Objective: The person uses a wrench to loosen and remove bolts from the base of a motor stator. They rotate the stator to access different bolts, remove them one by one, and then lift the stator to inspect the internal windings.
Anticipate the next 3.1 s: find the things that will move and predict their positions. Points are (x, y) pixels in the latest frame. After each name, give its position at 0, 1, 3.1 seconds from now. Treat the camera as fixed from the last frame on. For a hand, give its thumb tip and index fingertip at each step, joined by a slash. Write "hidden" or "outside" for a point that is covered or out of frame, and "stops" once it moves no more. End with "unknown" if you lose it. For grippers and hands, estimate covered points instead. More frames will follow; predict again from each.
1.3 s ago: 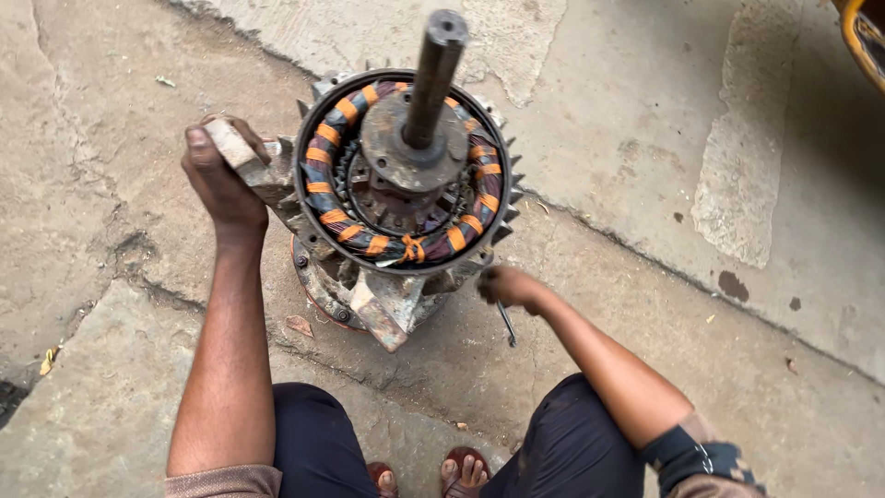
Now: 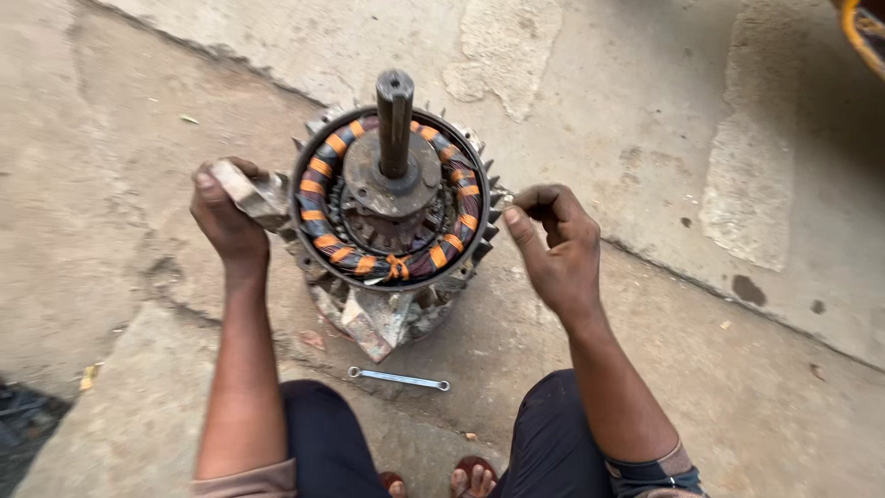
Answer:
finned motor stator with orange-banded windings: (390, 221) (425, 223) (395, 258)
rotor with steel shaft: (393, 169) (414, 183) (387, 161)
left hand: (196, 175)/(237, 166) (435, 56)/(372, 118) (331, 53)/(364, 50)
right hand: (505, 213)/(513, 204) (343, 128)/(359, 133) (350, 86)/(373, 84)

